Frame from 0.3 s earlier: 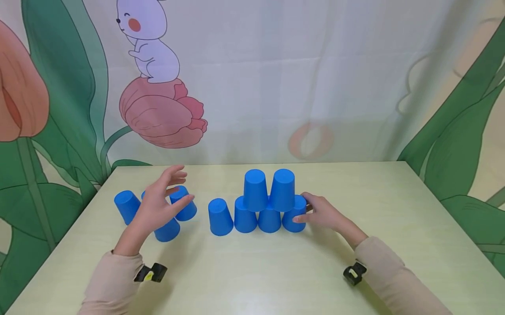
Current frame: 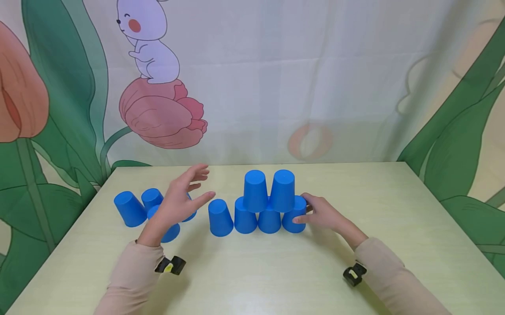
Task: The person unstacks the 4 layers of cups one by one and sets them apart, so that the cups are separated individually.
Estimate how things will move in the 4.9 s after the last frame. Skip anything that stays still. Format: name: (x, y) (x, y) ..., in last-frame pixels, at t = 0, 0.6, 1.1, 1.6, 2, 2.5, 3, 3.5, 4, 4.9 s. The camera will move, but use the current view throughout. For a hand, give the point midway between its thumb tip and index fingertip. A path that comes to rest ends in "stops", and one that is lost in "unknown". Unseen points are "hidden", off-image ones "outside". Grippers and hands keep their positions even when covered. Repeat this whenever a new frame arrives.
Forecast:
blue plastic cup: (256, 191) (256, 191) (256, 190) (256, 190) (248, 187) (231, 186) (209, 185) (189, 188) (161, 192) (120, 203)
left hand: (215, 178) (242, 179) (258, 180) (259, 180) (251, 177) (234, 176) (214, 175) (195, 177) (167, 179) (126, 190)

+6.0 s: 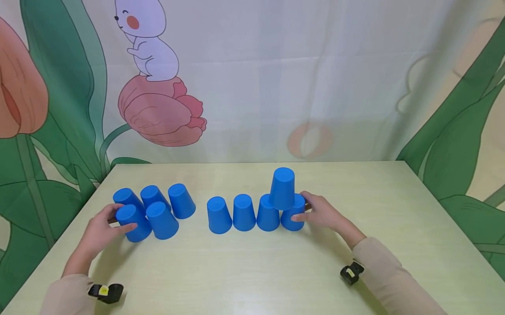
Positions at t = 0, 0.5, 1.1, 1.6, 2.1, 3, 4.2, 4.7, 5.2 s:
blue plastic cup: (133, 223) (121, 227) stops
blue plastic cup: (282, 188) (282, 188) (282, 188) (282, 188) (282, 188) (282, 188) (280, 191) (268, 194) (250, 199)
left hand: (140, 209) (129, 198) (146, 180) (187, 179) (230, 179) (266, 176) (280, 177) (269, 180) (252, 186)

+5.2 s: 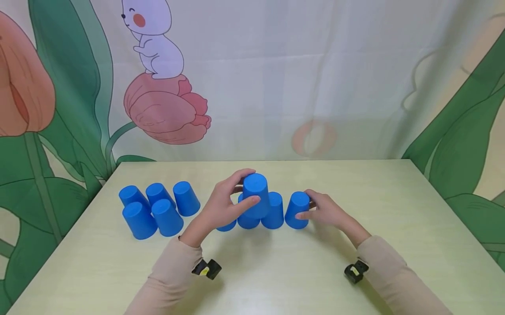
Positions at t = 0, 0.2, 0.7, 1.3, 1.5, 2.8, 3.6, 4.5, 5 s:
blue plastic cup: (256, 196) (248, 199) (226, 205) (183, 204) (169, 203) (99, 213) (114, 221) stops
left hand: (257, 183) (250, 185) (230, 192) (185, 190) (171, 189) (104, 198) (117, 204) (121, 183) (147, 185)

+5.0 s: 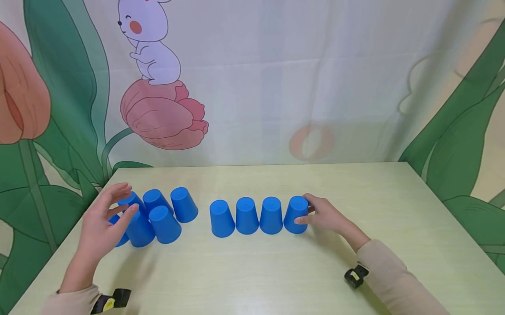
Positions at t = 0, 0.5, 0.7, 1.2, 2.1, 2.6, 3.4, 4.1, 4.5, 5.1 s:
blue plastic cup: (223, 219) (223, 219) (223, 219) (223, 219) (219, 220) (203, 225) (162, 235) (126, 247) (122, 251) (121, 251)
left hand: (144, 191) (184, 198) (199, 198) (219, 203) (221, 206) (205, 211) (163, 220) (131, 229) (130, 233) (124, 225)

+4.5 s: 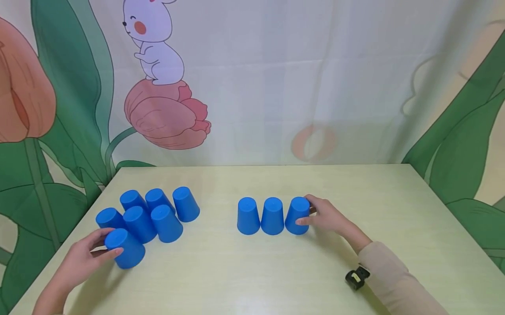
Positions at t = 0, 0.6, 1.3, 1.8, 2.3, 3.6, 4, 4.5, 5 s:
blue plastic cup: (249, 216) (249, 216) (249, 216) (249, 216) (249, 216) (241, 219) (223, 223) (197, 235) (173, 241)
left hand: (132, 232) (126, 224) (171, 207) (212, 199) (237, 194) (244, 204) (228, 209) (204, 218) (180, 222)

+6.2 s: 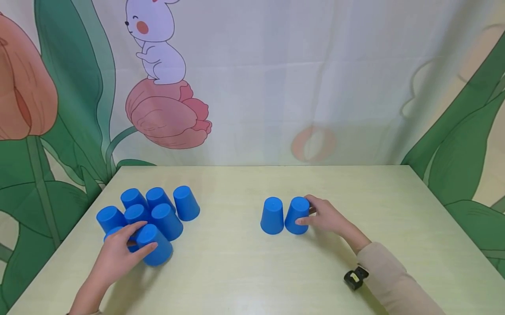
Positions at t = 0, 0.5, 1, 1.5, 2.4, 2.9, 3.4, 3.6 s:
left hand: (161, 227) (159, 228) (164, 212) (197, 197) (255, 196) (271, 202) (272, 202) (265, 201)

